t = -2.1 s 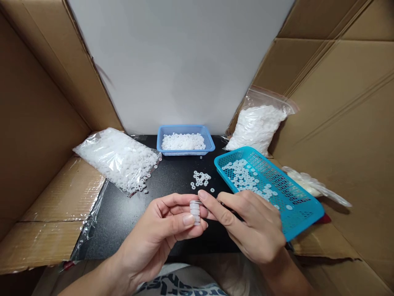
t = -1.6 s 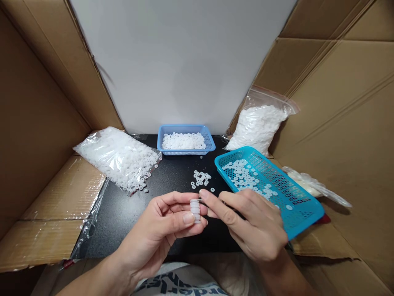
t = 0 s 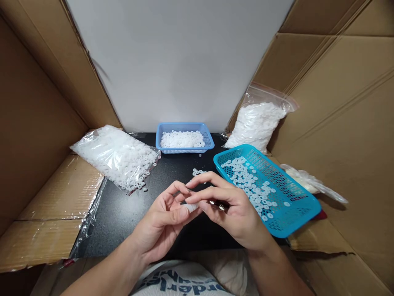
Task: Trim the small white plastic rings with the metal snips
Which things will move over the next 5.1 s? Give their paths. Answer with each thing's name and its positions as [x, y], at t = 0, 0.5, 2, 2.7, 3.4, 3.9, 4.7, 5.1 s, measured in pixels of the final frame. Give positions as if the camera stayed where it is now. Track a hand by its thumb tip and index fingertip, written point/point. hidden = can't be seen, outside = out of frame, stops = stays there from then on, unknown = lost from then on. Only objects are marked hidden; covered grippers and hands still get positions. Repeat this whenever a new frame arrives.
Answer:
stack of white plastic rings: [190, 208] [184, 198] [182, 205] [183, 204] [183, 208] [181, 206] [178, 206] [179, 201]
metal snips: [217, 204] [207, 208] [195, 203] [193, 201] [193, 203] [196, 204] [201, 205] [190, 203]
left hand: [196, 207]/[188, 194] [188, 202]/[185, 186] [189, 210]/[180, 190] [191, 206]/[182, 190] [195, 214]/[185, 194] [191, 215]/[173, 172] [185, 215]/[174, 194] [185, 210]/[175, 194]
right hand: [196, 202]/[185, 203] [209, 212]/[214, 189] [203, 205]/[203, 194] [203, 205]/[200, 192] [207, 209]/[193, 188] [219, 190]/[208, 169] [212, 205]/[207, 193] [199, 203]/[195, 190]

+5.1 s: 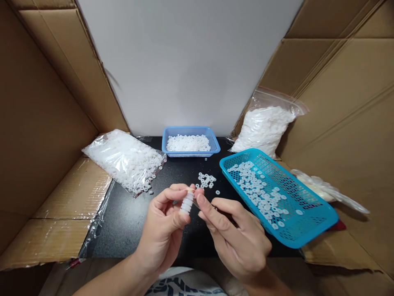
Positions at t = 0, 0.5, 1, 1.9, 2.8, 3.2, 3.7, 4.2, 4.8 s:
metal snips: [198, 205] hidden hidden [200, 206] [224, 202] [232, 201] [219, 207] [211, 203] [215, 186]
left hand: [193, 211]/[183, 195] [199, 215]/[187, 196] [200, 213]/[188, 195] [201, 218]/[186, 204] [201, 218]/[189, 201] [190, 217]/[174, 177] [195, 210]/[178, 184] [187, 206]/[174, 172] [190, 207]/[186, 188]
right hand: [207, 206]/[204, 192] [206, 205]/[206, 193] [207, 205]/[205, 195] [209, 205]/[199, 193] [216, 204]/[192, 191] [217, 191]/[212, 190] [199, 201]/[197, 197] [183, 203]/[180, 200] [218, 191]/[205, 165]

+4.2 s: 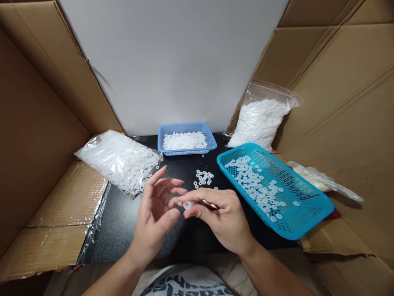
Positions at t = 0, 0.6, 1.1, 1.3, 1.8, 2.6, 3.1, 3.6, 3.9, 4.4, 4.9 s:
stack of white plastic rings: [188, 206] [182, 204] [180, 205] [180, 204] [180, 208] [182, 213] [182, 214] [183, 213] [183, 215] [183, 215] [184, 210]
metal snips: [208, 204] [211, 186] [191, 209] [191, 209] [190, 209] [191, 211] [191, 212] [192, 214] [192, 215] [190, 215] [219, 197]
left hand: [184, 209]/[169, 173] [186, 210]/[182, 190] [185, 211]/[178, 201] [185, 210]/[177, 201] [187, 210]/[180, 201] [193, 217]/[185, 204] [193, 218]/[185, 204] [195, 220]/[180, 208] [193, 223]/[179, 210] [194, 235]/[181, 198] [195, 229]/[174, 179]
right hand: [180, 206]/[176, 202] [215, 192]/[200, 165] [203, 210]/[191, 195] [201, 211]/[190, 194] [199, 211]/[185, 195] [203, 214]/[184, 198] [203, 214]/[185, 194] [204, 214]/[185, 198] [207, 217]/[188, 205] [211, 217]/[187, 209] [203, 194]/[200, 205]

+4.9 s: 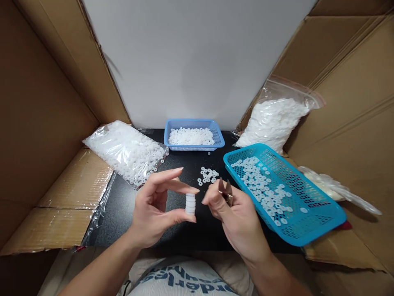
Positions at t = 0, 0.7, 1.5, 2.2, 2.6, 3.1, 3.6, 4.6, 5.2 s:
metal snips: [226, 194] [207, 186] [215, 195] [197, 208] [196, 208] [195, 208] [196, 212] [205, 188] [203, 189]
left hand: [200, 224]/[182, 172] [202, 221]/[185, 175] [201, 222]/[189, 198] [200, 220]/[191, 208] [199, 219]/[190, 209] [197, 219]/[188, 211] [196, 218]/[189, 212] [202, 224]/[184, 174] [200, 221]/[180, 169]
right hand: [210, 189]/[205, 201] [199, 194]/[190, 207] [214, 198]/[194, 182] [208, 208]/[198, 193] [207, 210]/[193, 191] [207, 211]/[188, 193] [209, 211]/[189, 197] [198, 192]/[185, 211] [205, 191]/[188, 201]

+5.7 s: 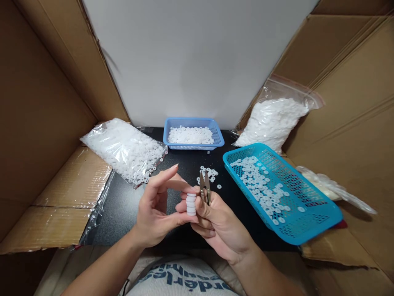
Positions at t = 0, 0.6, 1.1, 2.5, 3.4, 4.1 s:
stack of white plastic rings: [191, 205] [192, 206] [190, 208] [193, 211] [195, 213] [197, 209]
metal snips: [205, 188] [203, 190] [209, 204] [233, 200] [239, 208] [215, 194]
left hand: [200, 226]/[178, 167] [202, 224]/[179, 170] [198, 226]/[174, 169] [198, 224]/[170, 157] [204, 232]/[185, 166] [206, 227]/[203, 199]
right hand: [195, 197]/[185, 201] [192, 202]/[185, 201] [212, 208]/[205, 182] [223, 210]/[212, 185] [213, 197]/[208, 204] [202, 197]/[192, 192]

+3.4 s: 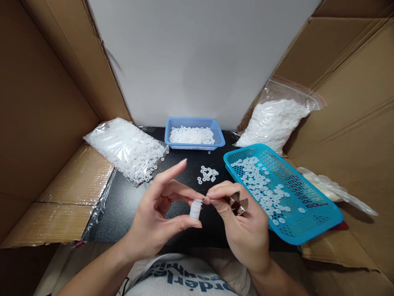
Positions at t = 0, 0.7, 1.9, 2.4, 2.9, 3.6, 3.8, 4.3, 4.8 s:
stack of white plastic rings: [195, 209] [197, 206] [195, 204] [192, 202] [192, 208] [192, 210] [192, 211] [192, 211] [193, 205]
metal snips: [238, 206] [215, 191] [212, 188] [216, 189] [206, 209] [200, 212] [199, 212] [199, 213] [213, 194]
left hand: [204, 227]/[187, 163] [206, 223]/[204, 196] [204, 217]/[202, 193] [200, 215]/[197, 192] [202, 223]/[196, 201] [203, 226]/[198, 205] [203, 227]/[198, 206] [204, 226]/[198, 206] [202, 218]/[199, 197]
right hand: [213, 194]/[208, 201] [202, 194]/[193, 190] [200, 192]/[192, 187] [218, 188]/[197, 176] [217, 208]/[200, 196] [214, 212]/[196, 203] [216, 213]/[196, 203] [221, 213]/[194, 205] [205, 194]/[191, 203]

